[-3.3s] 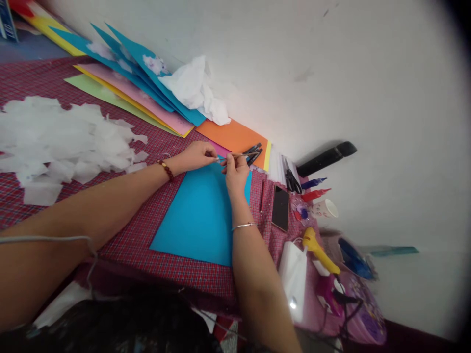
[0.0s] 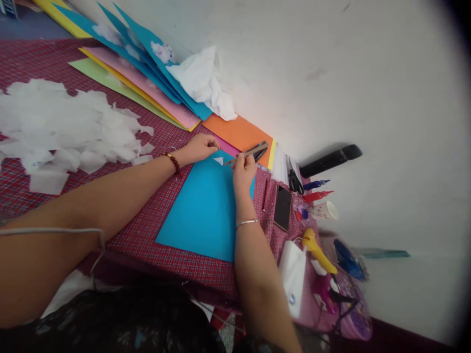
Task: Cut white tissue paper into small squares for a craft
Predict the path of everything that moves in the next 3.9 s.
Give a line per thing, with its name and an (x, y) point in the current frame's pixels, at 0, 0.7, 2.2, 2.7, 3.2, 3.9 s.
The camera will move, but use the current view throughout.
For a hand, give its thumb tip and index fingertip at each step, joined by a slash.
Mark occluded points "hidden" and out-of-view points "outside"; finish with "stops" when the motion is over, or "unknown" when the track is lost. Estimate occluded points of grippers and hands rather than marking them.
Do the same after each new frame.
left hand: (217, 150)/(217, 152) (214, 153)/(218, 153) (213, 157)/(217, 158) (217, 152)/(214, 156) (217, 153)/(214, 156) (197, 135)/(200, 139)
right hand: (242, 153)/(237, 160) (242, 152)/(238, 157) (238, 153)/(233, 156) (235, 152)/(231, 157) (238, 153)/(234, 156) (250, 157)/(247, 160)

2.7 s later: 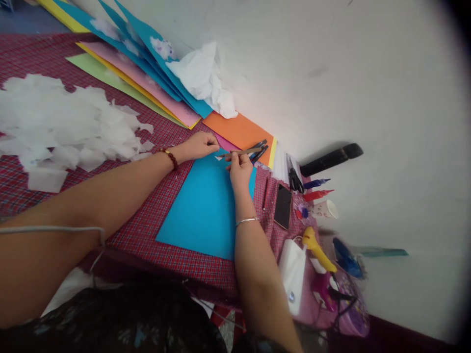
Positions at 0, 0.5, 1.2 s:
thin metal ruler-like tool: (242, 153) (246, 153) (249, 161)
left hand: (217, 150)/(214, 154) (218, 152)/(215, 154) (198, 132)/(200, 137)
right hand: (235, 150)/(232, 155) (238, 151)/(234, 154) (251, 155)/(247, 158)

